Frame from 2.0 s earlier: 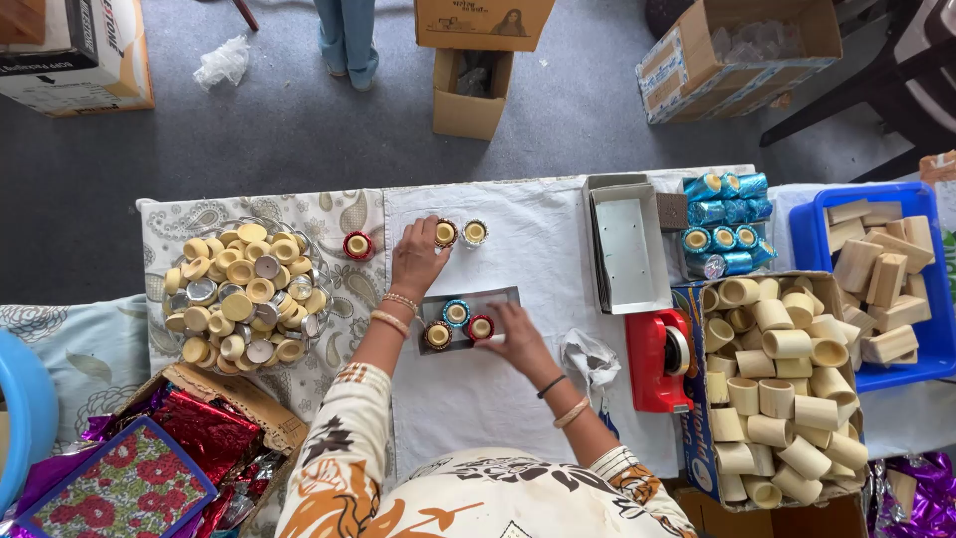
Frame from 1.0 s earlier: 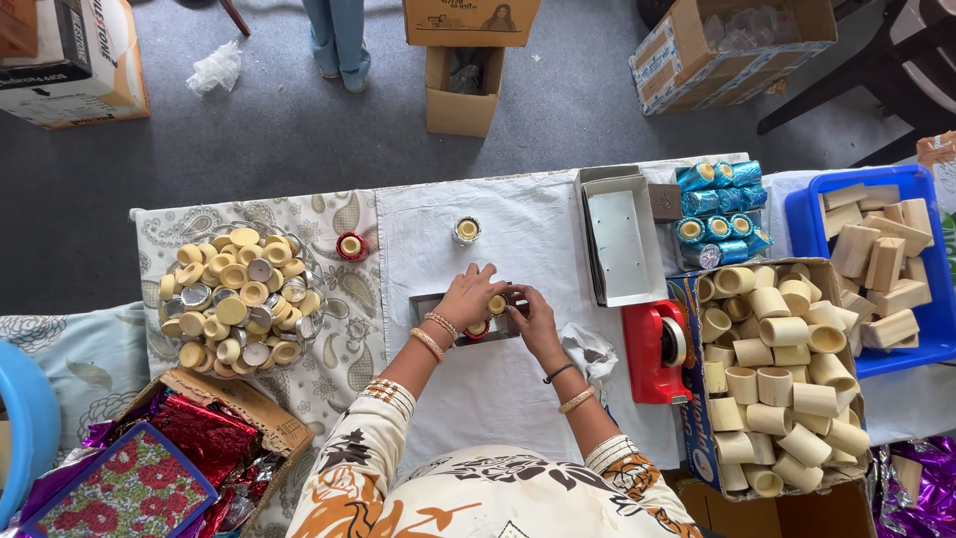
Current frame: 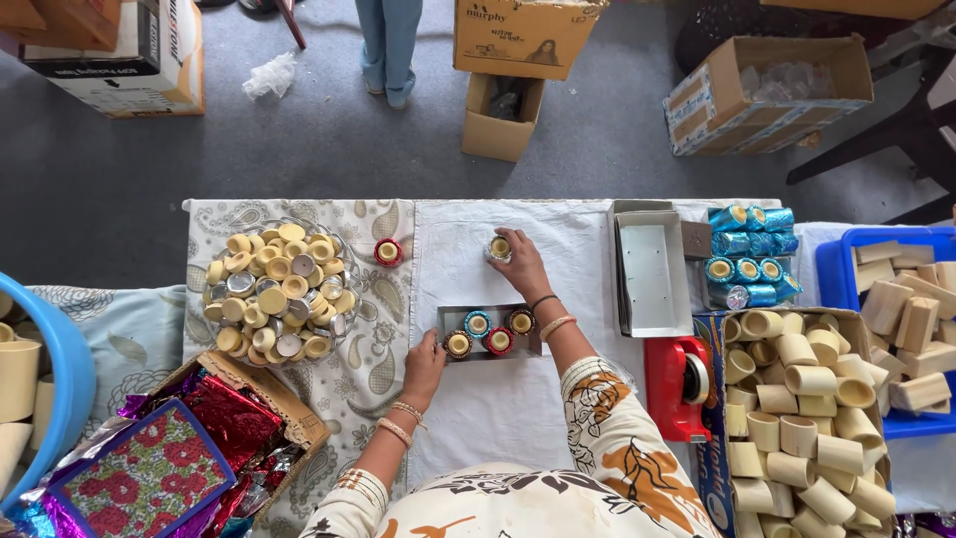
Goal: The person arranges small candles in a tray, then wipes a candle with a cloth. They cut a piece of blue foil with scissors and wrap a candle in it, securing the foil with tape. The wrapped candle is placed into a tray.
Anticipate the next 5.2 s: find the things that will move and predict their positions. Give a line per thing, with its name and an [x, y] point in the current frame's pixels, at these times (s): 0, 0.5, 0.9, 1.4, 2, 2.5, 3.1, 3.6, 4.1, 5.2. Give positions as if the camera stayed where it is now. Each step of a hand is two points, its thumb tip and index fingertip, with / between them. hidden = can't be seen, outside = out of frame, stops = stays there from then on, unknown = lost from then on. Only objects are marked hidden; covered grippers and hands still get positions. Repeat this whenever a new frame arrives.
small grey cardboard tray: [488, 332] [469, 269] [469, 239] [465, 233] stops
brown foil-wrapped candle: [520, 321] [502, 256] [500, 228] [492, 221] [492, 221] [492, 221] [495, 222] [497, 223] [501, 216] [494, 226]
brown foil-wrapped candle: [459, 344] [439, 282] [440, 248] [429, 242] stops
blue foil-wrapped candle: [476, 323] [457, 260] [458, 230] [449, 224] stops
red foil-wrapped candle: [499, 341] [480, 276] [479, 246] [470, 245] stops
silver foil-wrapped candle: [499, 248] [571, 264] [556, 264] [513, 247] [500, 245] [503, 244] [506, 243] [511, 238] [510, 236] [507, 249]
left hand: [439, 345]/[436, 330] [421, 285]/[418, 271] [421, 252]/[420, 244] [418, 264]/[407, 236] [414, 314]/[414, 295] [438, 305]/[444, 286] [487, 231]/[500, 215] [485, 233]/[500, 212] [487, 226]/[506, 203] [458, 397]/[453, 360]
right hand: [490, 260]/[496, 230] [558, 273]/[573, 249] [543, 274]/[557, 246] [501, 258]/[516, 231] [494, 257]/[499, 229] [503, 260]/[497, 231] [497, 256]/[511, 224] [501, 255]/[511, 223] [501, 253]/[507, 222] [525, 362]/[527, 342]

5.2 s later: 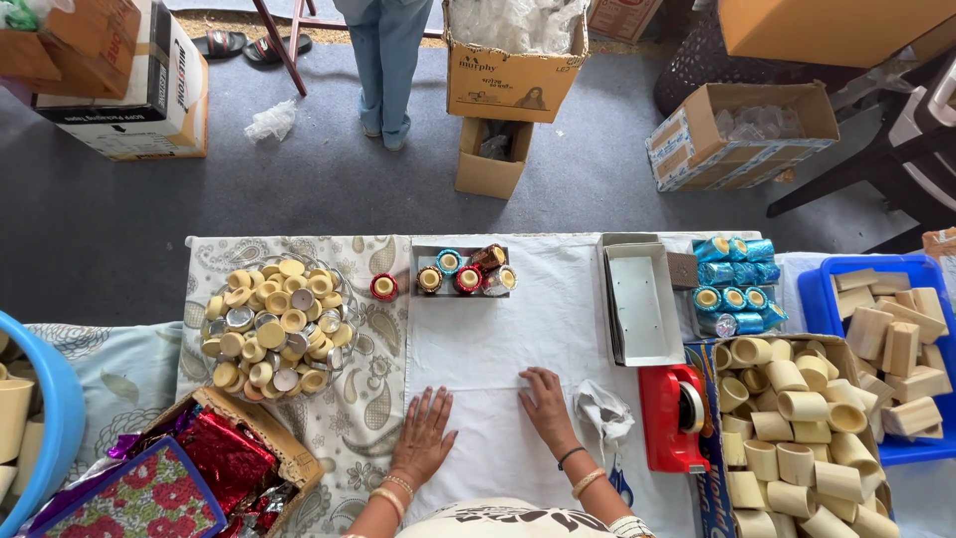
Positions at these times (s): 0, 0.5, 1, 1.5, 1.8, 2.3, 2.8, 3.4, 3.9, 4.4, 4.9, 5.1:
white wiping cloth: [603, 414] [603, 414] [603, 414] [603, 414] [603, 414] [603, 414] [546, 400] [495, 449] [495, 446] [495, 412] [513, 388] [504, 413]
cream cylindrical candle body: hidden hidden hidden hidden [772, 361] [498, 420] [486, 425] hidden hidden [473, 384] [495, 392] [500, 391]
left hand: [455, 430]/[449, 393] [449, 429]/[443, 389] [426, 498]/[414, 456] [400, 478]/[410, 459] [450, 457]/[459, 442] [523, 443]/[512, 406] [497, 448]/[488, 419] [480, 425]/[483, 406] [487, 434]/[491, 418] [469, 382]/[494, 377] [504, 410]/[499, 397] [507, 411]/[500, 401]
right hand: [520, 393]/[522, 373] [572, 408]/[575, 385] [654, 392]/[659, 380] [775, 399]/[810, 391] [757, 368]/[778, 361] [531, 414]/[543, 387] [551, 401]/[548, 385] [489, 432]/[480, 418] [491, 425]/[480, 415] [491, 401]/[489, 379] [513, 373]/[494, 365] [503, 379]/[488, 379]

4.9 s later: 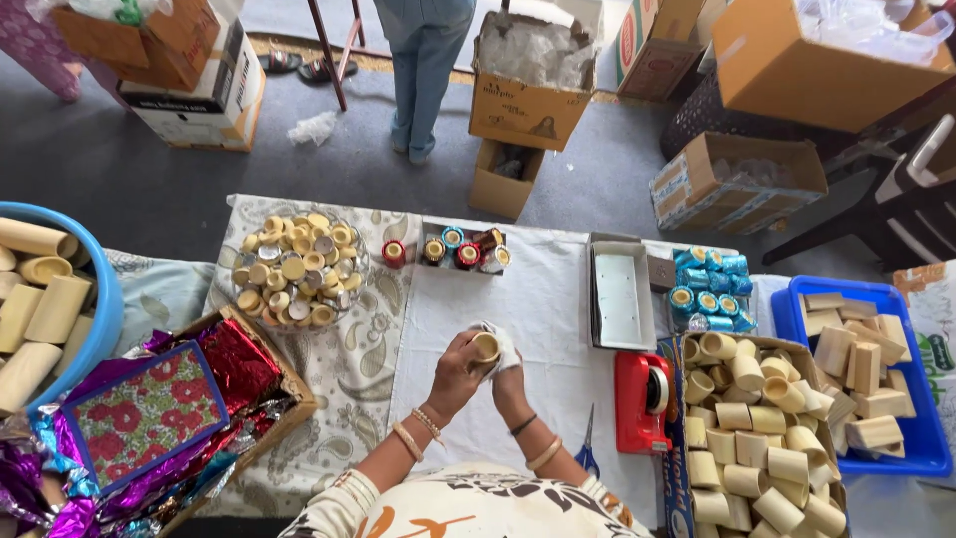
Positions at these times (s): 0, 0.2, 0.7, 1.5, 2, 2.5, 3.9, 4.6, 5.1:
white wiping cloth: [500, 348] [491, 379] [497, 371] [513, 386] [514, 392] [497, 388] [455, 338] [477, 343] [478, 350]
left hand: [489, 362]/[486, 348] [492, 363]/[486, 350] [492, 378]/[490, 343] [488, 360]/[483, 330] [436, 332]/[440, 323] [310, 268]/[289, 256] [453, 354]/[452, 348] [472, 358]/[467, 347] [477, 362]/[472, 346]
right hand: [503, 339]/[487, 332] [494, 352]/[481, 352] [491, 355]/[486, 343] [521, 374]/[512, 362] [536, 370]/[513, 365] [519, 377]/[513, 361] [470, 363]/[462, 333] [486, 357]/[480, 345] [489, 364]/[487, 354]

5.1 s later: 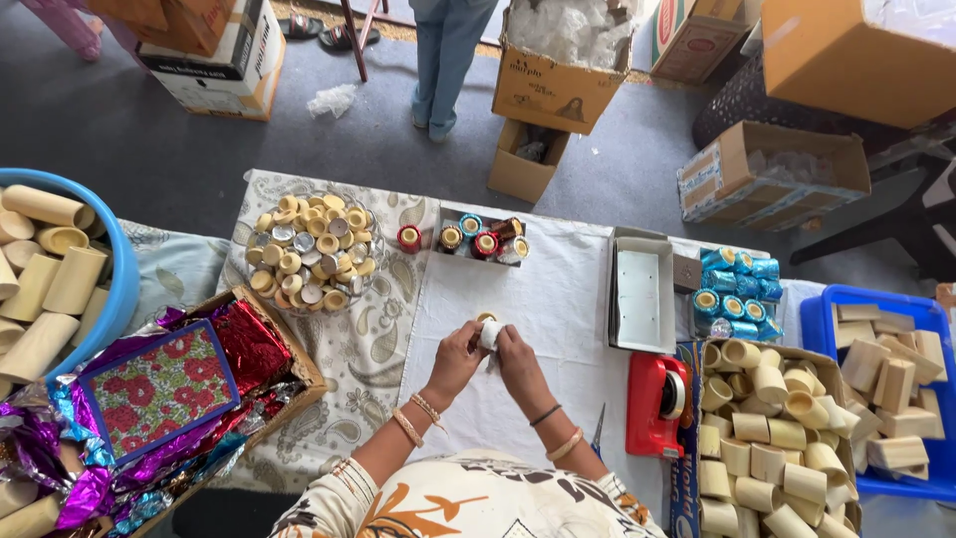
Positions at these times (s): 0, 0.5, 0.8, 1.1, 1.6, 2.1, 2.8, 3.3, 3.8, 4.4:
white wiping cloth: [491, 335] [505, 339] [509, 376] [605, 377] [624, 404] [608, 394] [558, 423] stops
small cream tealight: [487, 335] [490, 334] [494, 348] [471, 340] [467, 314] [451, 308] stops
bunch of red foil sheets: [251, 345] [251, 345] [251, 345] [251, 345] [251, 345] [251, 345] [261, 336] [247, 319] [256, 312] [263, 325]
left hand: [489, 346]/[484, 330] [492, 336]/[491, 329] [493, 347]/[493, 343] [473, 340]/[472, 334] [460, 315]/[459, 300] [392, 379]/[397, 366] [258, 322]/[253, 311] [271, 336]/[247, 310] [254, 332]/[251, 327] [267, 348]/[253, 344]
right hand: [500, 348]/[499, 338] [500, 346]/[498, 340] [512, 360]/[516, 366] [596, 390]/[604, 387] [630, 423]/[625, 405] [602, 403]/[611, 402] [429, 362]/[425, 355] [292, 350]/[292, 340] [286, 337]/[296, 327] [306, 331]/[313, 331]

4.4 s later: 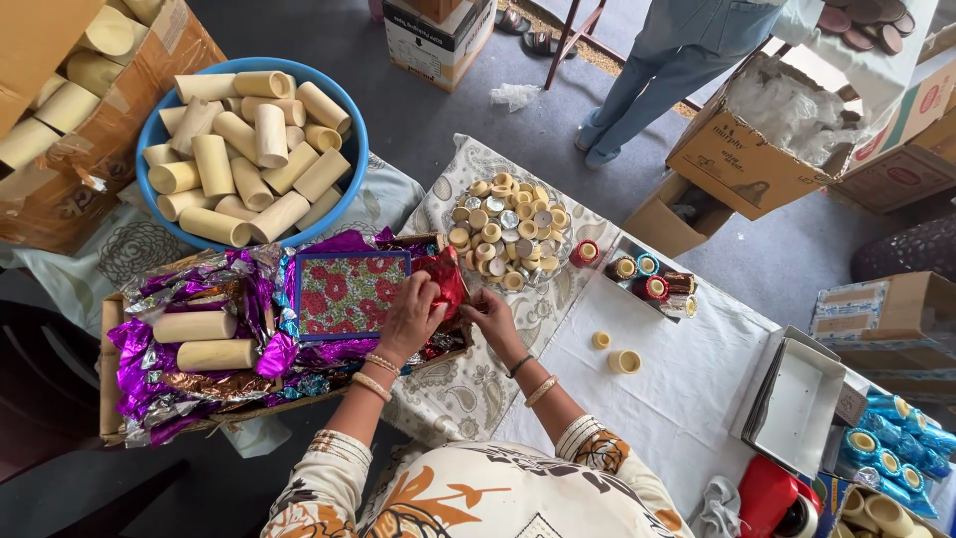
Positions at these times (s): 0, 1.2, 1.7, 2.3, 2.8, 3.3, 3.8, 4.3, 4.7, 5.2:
bunch of red foil sheets: [442, 284] [430, 318] [444, 335] [421, 340] [424, 342] [421, 320] [438, 335] [453, 330] stops
left hand: [445, 307]/[436, 299] [426, 314]/[428, 299] [432, 332]/[440, 317] [413, 308]/[423, 316] [407, 316]/[420, 321] [407, 320]/[410, 300] [429, 311]/[432, 314] [447, 313]/[448, 302] stops
right hand: [464, 304]/[468, 305] [458, 341]/[444, 317] [470, 350]/[467, 311] [442, 294]/[451, 276] [429, 293]/[446, 252] [466, 273]/[471, 262] [473, 285]/[473, 264] [470, 290]/[481, 263] [478, 276]/[468, 273] [476, 276]/[473, 275]

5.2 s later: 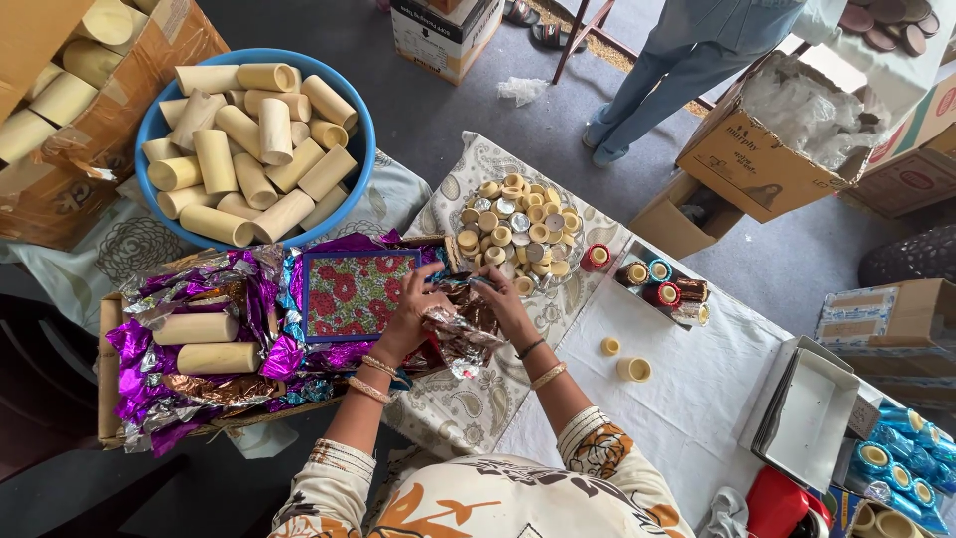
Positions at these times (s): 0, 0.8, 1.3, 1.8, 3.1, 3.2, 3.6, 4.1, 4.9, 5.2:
bunch of red foil sheets: [456, 338] [449, 329] [446, 335] [440, 329] [443, 345] [443, 345] [447, 336] [451, 333] [432, 313] [445, 321]
blue foil sheet: hidden [483, 280] [479, 287] [481, 285] [477, 296] [486, 304] [530, 304] [572, 355] [473, 364] [502, 351]
left hand: [446, 317]/[453, 311] [419, 315]/[443, 306] [429, 318]/[428, 279] [440, 331]/[437, 292] [419, 318]/[446, 304] [419, 322]/[444, 304] [416, 320]/[443, 304] [434, 323]/[446, 300] [432, 300]/[437, 286] [432, 303]/[469, 273]
right hand: [477, 279]/[474, 279] [483, 274]/[483, 270] [493, 281]/[495, 276] [500, 276]/[502, 268] [495, 291]/[485, 280] [504, 297]/[495, 284] [562, 289]/[560, 281] [555, 331]/[547, 333] [464, 327]/[491, 286] [483, 322]/[476, 299]

